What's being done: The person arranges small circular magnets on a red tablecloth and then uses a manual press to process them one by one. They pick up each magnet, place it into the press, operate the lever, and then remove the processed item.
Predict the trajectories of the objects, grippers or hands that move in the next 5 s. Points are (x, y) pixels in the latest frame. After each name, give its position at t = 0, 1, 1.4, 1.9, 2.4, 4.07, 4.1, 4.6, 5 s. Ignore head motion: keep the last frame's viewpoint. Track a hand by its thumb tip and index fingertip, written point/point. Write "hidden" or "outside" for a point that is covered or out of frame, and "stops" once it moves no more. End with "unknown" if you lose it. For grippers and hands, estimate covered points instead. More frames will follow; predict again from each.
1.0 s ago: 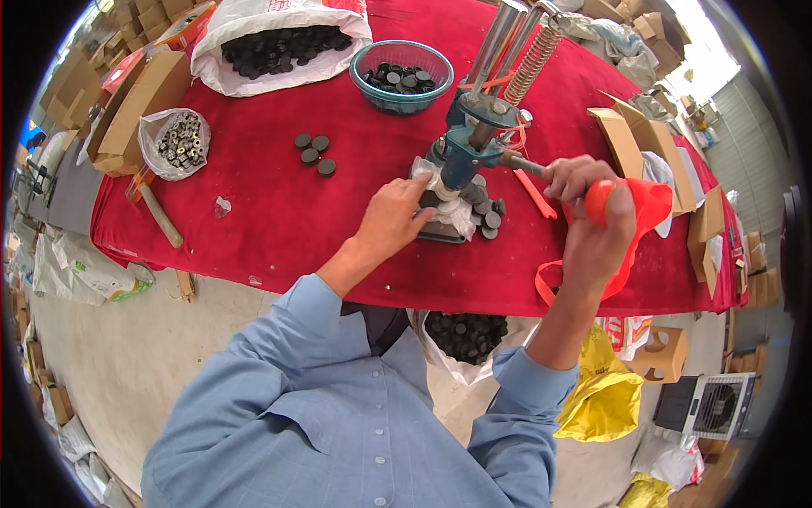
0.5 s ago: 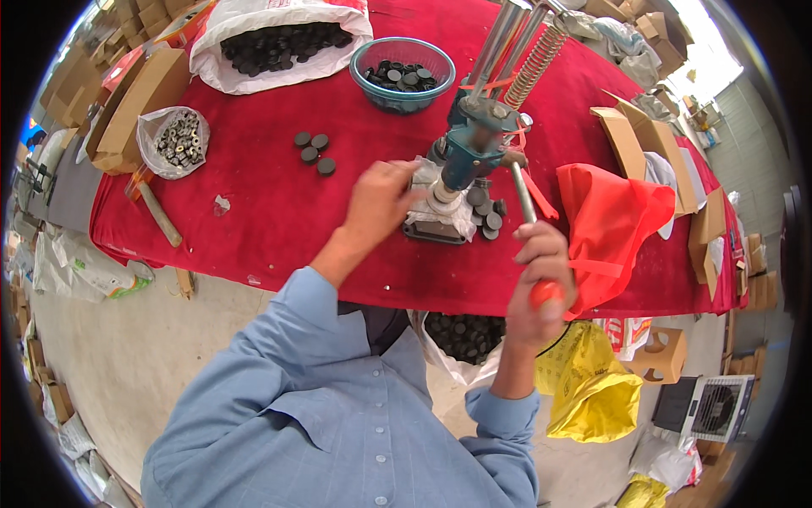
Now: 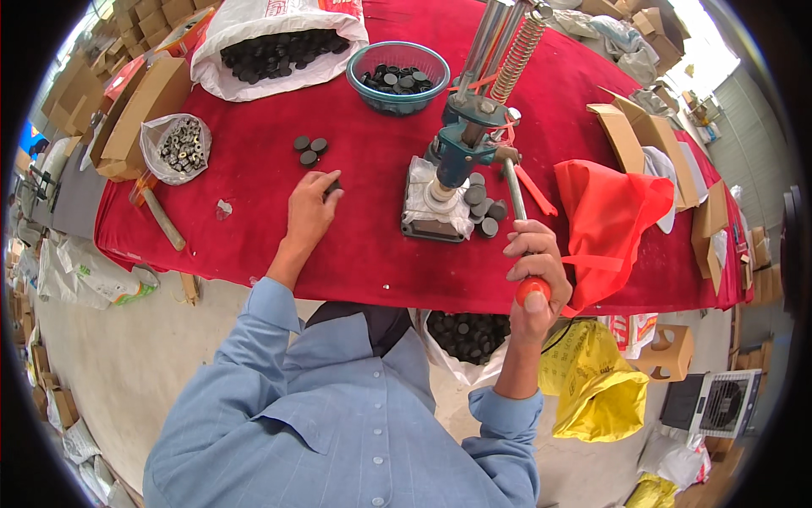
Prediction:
metal press lever with orange knob: (520, 213) (521, 211) (516, 215) (524, 191) (529, 174) (519, 214) (517, 211) (526, 205) (533, 157)
black round magnet: (308, 159) (320, 171) (324, 176) (415, 193) (427, 194) hidden hidden hidden hidden
black round magnet: (301, 144) (301, 144) (301, 144) (301, 144) (301, 144) hidden hidden (365, 172) (427, 194)
left hand: (342, 192)/(341, 169) (323, 159)/(316, 139) (335, 178)/(330, 160) (426, 205)/(417, 166) (447, 207)/(439, 167) (356, 153)/(350, 137) (335, 150)/(328, 135) (371, 181)/(363, 153) (443, 206)/(431, 162)
right hand: (538, 298)/(515, 274) (538, 301)/(513, 274) (527, 308)/(506, 279) (572, 256)/(534, 248) (601, 221)/(553, 222) (534, 307)/(509, 283) (534, 304)/(509, 278) (557, 284)/(523, 261) (616, 146)/(564, 168)

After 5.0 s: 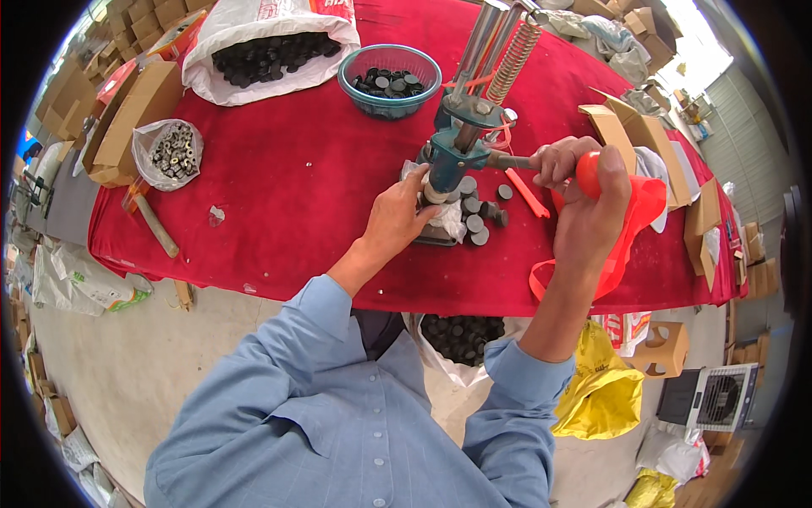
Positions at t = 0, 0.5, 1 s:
metal press lever with orange knob: (528, 163) (511, 218) (520, 215)
left hand: (437, 210)/(425, 166) (414, 209)/(400, 166) (432, 206)/(422, 168)
right hand: (610, 152)/(559, 173) (525, 307)/(502, 282) (528, 296)/(500, 266)

